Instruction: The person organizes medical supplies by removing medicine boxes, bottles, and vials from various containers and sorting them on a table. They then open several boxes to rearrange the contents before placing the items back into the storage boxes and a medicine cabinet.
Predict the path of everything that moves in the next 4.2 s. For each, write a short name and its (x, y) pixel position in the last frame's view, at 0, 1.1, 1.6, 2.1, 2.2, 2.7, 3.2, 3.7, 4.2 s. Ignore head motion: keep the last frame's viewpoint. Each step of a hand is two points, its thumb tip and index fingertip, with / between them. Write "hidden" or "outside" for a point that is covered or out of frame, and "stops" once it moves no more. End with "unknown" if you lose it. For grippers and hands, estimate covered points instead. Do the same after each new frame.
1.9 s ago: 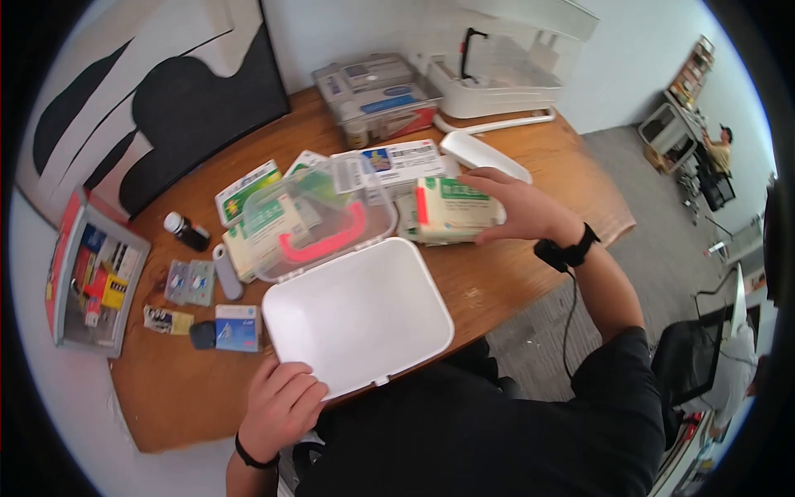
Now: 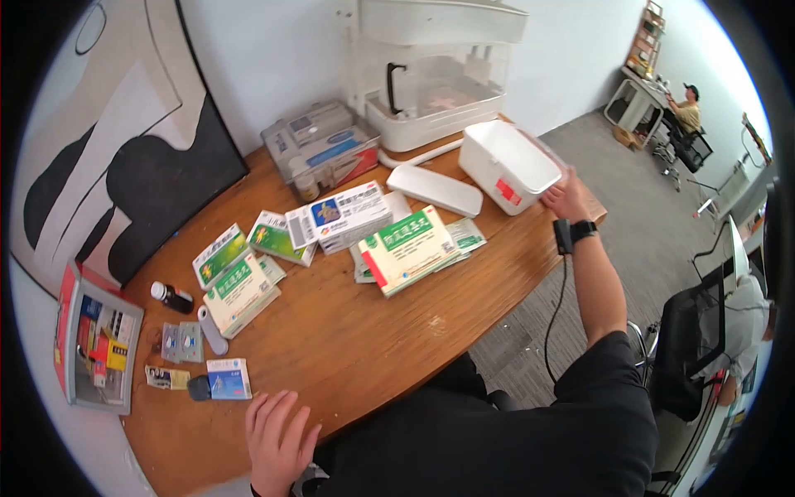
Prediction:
cream and green medicine box with red edge: (409, 250) (409, 250) (409, 250) (409, 250) (409, 250) (409, 250) (374, 324) (322, 319) (354, 296)
left hand: (312, 424)/(305, 411) (313, 441)/(298, 425) (310, 434)/(296, 419) (189, 401)/(158, 392) (180, 394)/(139, 387) (173, 398)/(127, 383) (251, 393)/(204, 350) (307, 364)/(291, 330) (331, 352)/(318, 316)
right hand: (567, 166)/(551, 181) (373, 232)/(349, 191) (381, 226)/(349, 190) (376, 231)/(345, 189) (378, 232)/(346, 188) (395, 244)/(371, 195) (396, 349)/(350, 283) (365, 251)/(355, 220) (378, 232)/(348, 190)

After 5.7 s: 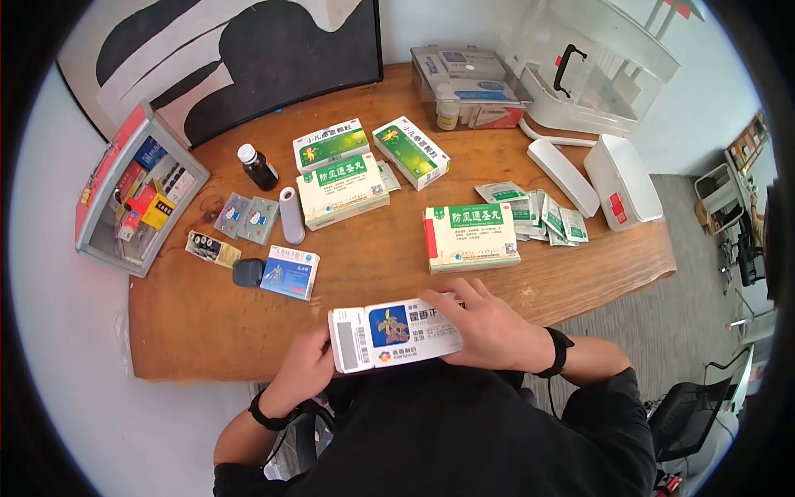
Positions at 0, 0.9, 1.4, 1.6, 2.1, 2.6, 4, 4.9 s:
white medicine box with blue picture: (416, 329) (420, 306) (426, 305) (441, 296) (466, 291) (488, 283) (489, 283) (466, 293)
clear plastic vial tray: hidden hidden hidden (349, 303) (371, 290) (353, 231) (352, 218) (354, 222)
small brown vial: hidden hidden hidden (344, 302) (347, 290) hidden (344, 265) (344, 265)
small brown vial: hidden hidden hidden hidden (366, 290) (330, 240) (350, 246) (350, 246)
small brown vial: hidden hidden hidden hidden (383, 289) (345, 231) (364, 237) (364, 237)
small brown vial: hidden hidden hidden hidden hidden (375, 218) (382, 202) (380, 200)
left hand: (349, 349)/(356, 332) (367, 314)/(373, 308) (365, 306)/(367, 298) (339, 299)/(336, 305) (346, 288)/(346, 274) (324, 259)/(318, 229) (324, 248)/(318, 225) (394, 317)/(394, 304)
right hand: (447, 355)/(425, 295) (443, 338)/(432, 268) (455, 338)/(443, 269) (468, 328)/(460, 264) (488, 323)/(487, 259) (506, 319)/(513, 256) (506, 319)/(514, 255) (487, 327)/(485, 263)

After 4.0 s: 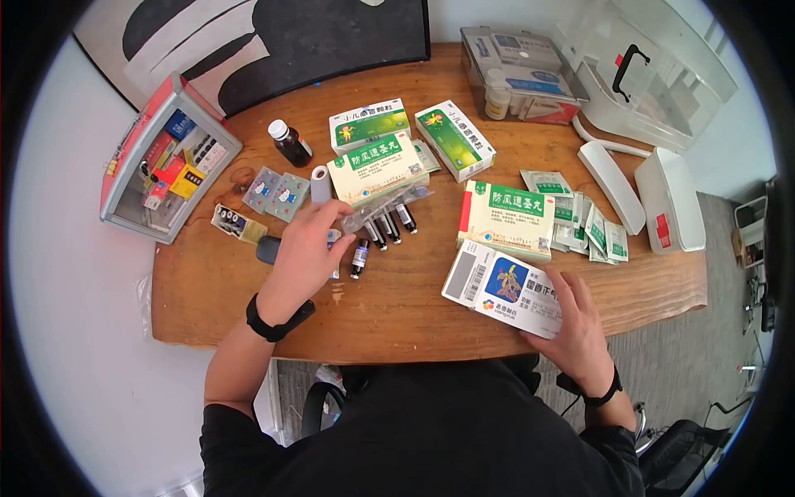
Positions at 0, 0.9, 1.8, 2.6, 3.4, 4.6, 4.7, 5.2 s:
white medicine box with blue picture: (519, 294) (494, 304) (480, 303) (499, 309) (555, 148) stops
clear plastic vial tray: hidden hidden hidden (411, 301) (443, 285) (477, 278) (481, 272) (485, 249)
small brown vial: hidden hidden hidden (411, 299) (406, 285) (446, 273) (451, 266) hidden
small brown vial: hidden hidden hidden hidden (426, 284) (463, 275) (469, 269) hidden
small brown vial: hidden hidden hidden hidden (444, 284) (480, 278) (486, 271) hidden
small brown vial: hidden hidden hidden hidden (465, 283) (500, 281) (506, 275) hidden
small brown vial: hidden hidden hidden hidden (481, 281) (513, 290) hidden hidden
left hand: (351, 236)/(346, 212) (415, 317)/(417, 303) (412, 301)/(407, 274) (409, 297)/(414, 275) (405, 285)/(411, 258) (440, 277)/(458, 251) (444, 269)/(463, 244) (446, 258)/(456, 249)
right hand: (531, 333)/(550, 268) (509, 340)/(519, 274) (500, 341)/(505, 277) (518, 343)/(531, 280) (567, 183)/(583, 130) (501, 307)/(505, 256) (506, 292)/(511, 251) (507, 264)/(506, 233)

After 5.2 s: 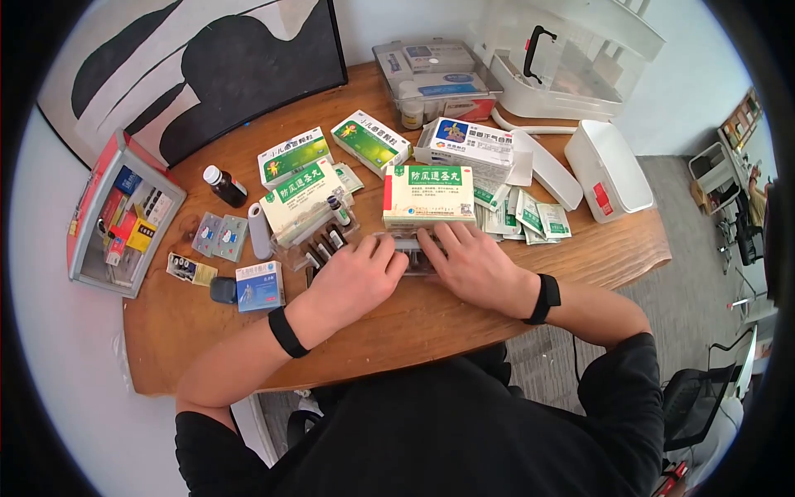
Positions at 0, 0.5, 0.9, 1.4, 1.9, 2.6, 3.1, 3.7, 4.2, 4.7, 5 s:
clear plastic vial tray: (414, 255) (410, 254) (406, 256) (402, 251) (401, 233) stops
small brown vial: hidden hidden hidden hidden (370, 244) (366, 260) (370, 262) (357, 270) (358, 270) (362, 261) (362, 261)
small brown vial: hidden hidden hidden hidden (388, 245) (421, 284) (431, 292) (441, 240) stops
small brown vial: hidden hidden hidden hidden (437, 245) (446, 266) (449, 268) (459, 250) (458, 243) stops
left hand: (377, 270)/(383, 259) (370, 269)/(377, 256) (371, 276)/(377, 266) (371, 272)/(376, 251) (366, 246)/(373, 223) (376, 298)/(387, 268) (369, 305)/(378, 290) (352, 307)/(364, 292) (349, 305)/(361, 288) (332, 323)/(340, 305) (325, 343)/(318, 332)
right hand: (438, 265)/(430, 235) (431, 280)/(424, 236) (430, 277)/(422, 236) (431, 270)/(427, 239) (430, 243)/(427, 219) (446, 286)/(444, 241) (452, 295)/(447, 277) (450, 260)/(458, 237) (460, 274)/(463, 239) (467, 277)/(466, 239) (483, 176)/(485, 145)

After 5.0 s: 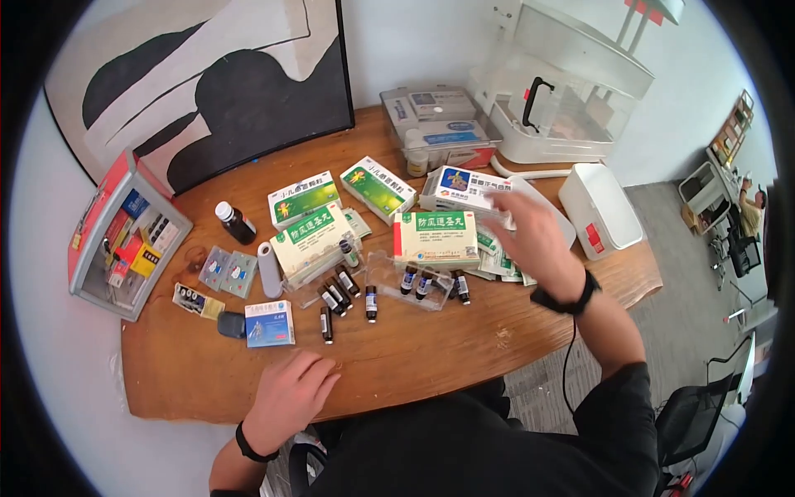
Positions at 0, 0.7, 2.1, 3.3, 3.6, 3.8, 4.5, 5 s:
translucent gray storage box lid: (439, 118) (432, 110) (416, 45) stops
white pill bottle with yellowish label: (416, 159) (416, 159) (414, 159) (378, 221) stops
left hand: (337, 379)/(332, 370) (316, 381)/(309, 371) (315, 383)/(308, 373) (299, 379)/(291, 370) (287, 330)/(279, 316) (351, 193)/(346, 179) (450, 131)/(436, 133) (454, 115)/(447, 119)
right hand: (486, 225)/(489, 196) (455, 132)/(441, 113) (413, 144)/(416, 143) (422, 118)/(432, 108) (435, 130)/(458, 120) (444, 128)/(457, 121) (461, 155)/(463, 141) (469, 141)/(474, 137)

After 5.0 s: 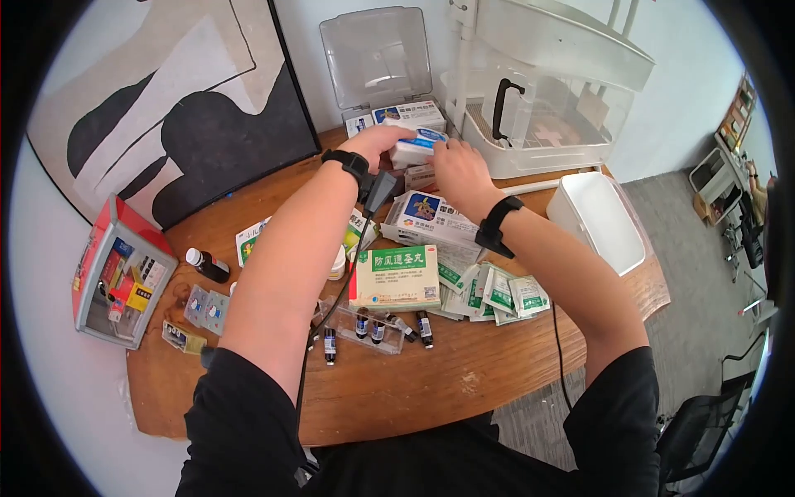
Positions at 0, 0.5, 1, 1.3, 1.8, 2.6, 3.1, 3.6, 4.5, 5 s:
white and blue medicine box: (416, 142) (303, 110) (296, 184) stops
red and white thermometer package: hidden hidden (442, 174) (438, 170) (372, 157) (349, 206) stops
white medicine box with blue picture: (409, 117) (409, 117) (409, 117) (409, 117) (408, 117) (407, 119) (408, 121) (291, 156) (256, 258) (256, 258)
cream and green medicine box: hidden (407, 148) (407, 148) (407, 148) (407, 148) (407, 148) (407, 148) (407, 144) (405, 136) (398, 119)
left hand: (418, 132)/(413, 137) (287, 107)/(288, 113) (274, 183)/(268, 189) (265, 196)/(250, 184) (232, 290)/(216, 262) (232, 407)/(216, 393) (237, 398)/(224, 387) (239, 409)/(221, 397) (228, 408)/(217, 399) (231, 407)/(220, 394)
right hand: (434, 162)/(441, 156) (427, 154)/(434, 154) (417, 168)/(440, 160) (415, 163)/(428, 155) (349, 146)/(367, 146) (420, 133)/(423, 106) (419, 146)/(400, 112) (319, 183)/(286, 132) (422, 152)/(408, 121) (422, 134)/(406, 106)

